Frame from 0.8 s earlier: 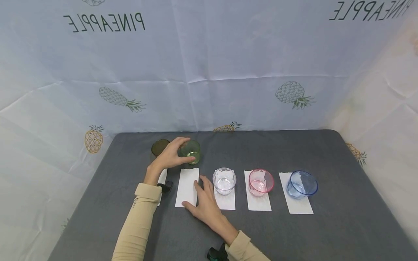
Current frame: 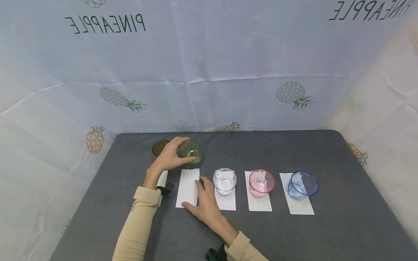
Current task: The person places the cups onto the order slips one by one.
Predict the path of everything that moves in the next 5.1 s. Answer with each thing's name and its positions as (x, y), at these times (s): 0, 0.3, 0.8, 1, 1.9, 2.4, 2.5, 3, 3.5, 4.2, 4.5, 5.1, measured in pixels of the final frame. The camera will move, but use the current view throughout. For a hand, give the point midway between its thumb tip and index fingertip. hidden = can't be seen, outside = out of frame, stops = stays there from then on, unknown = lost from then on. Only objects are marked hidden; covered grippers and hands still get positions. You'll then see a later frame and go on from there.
green glass cup: (191, 152) (189, 153) (185, 159) (184, 163) (185, 174) (185, 178) stops
left hand: (191, 150) (188, 152) (186, 159) (184, 163) (186, 175) (186, 178) (186, 179) (187, 179) (186, 178) (185, 179) (185, 178) (170, 168)

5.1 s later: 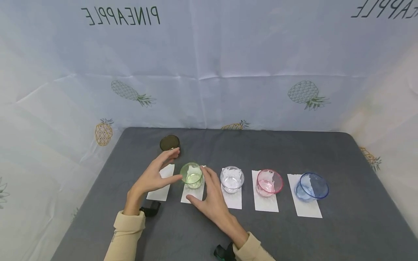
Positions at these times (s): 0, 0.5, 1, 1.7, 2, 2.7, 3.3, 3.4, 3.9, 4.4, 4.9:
brown glass cup: (170, 146) (170, 146) (170, 146) (170, 146) (170, 146) (171, 147) (171, 147) (170, 146) (166, 151) (160, 159) (157, 168)
left hand: (178, 164) (168, 156) (161, 147) (165, 141) (167, 140) (170, 144) (169, 144) (169, 144) (164, 151) (158, 160) (155, 168)
right hand: (192, 183) (185, 183) (169, 186) (150, 192) (153, 191) (162, 189) stops

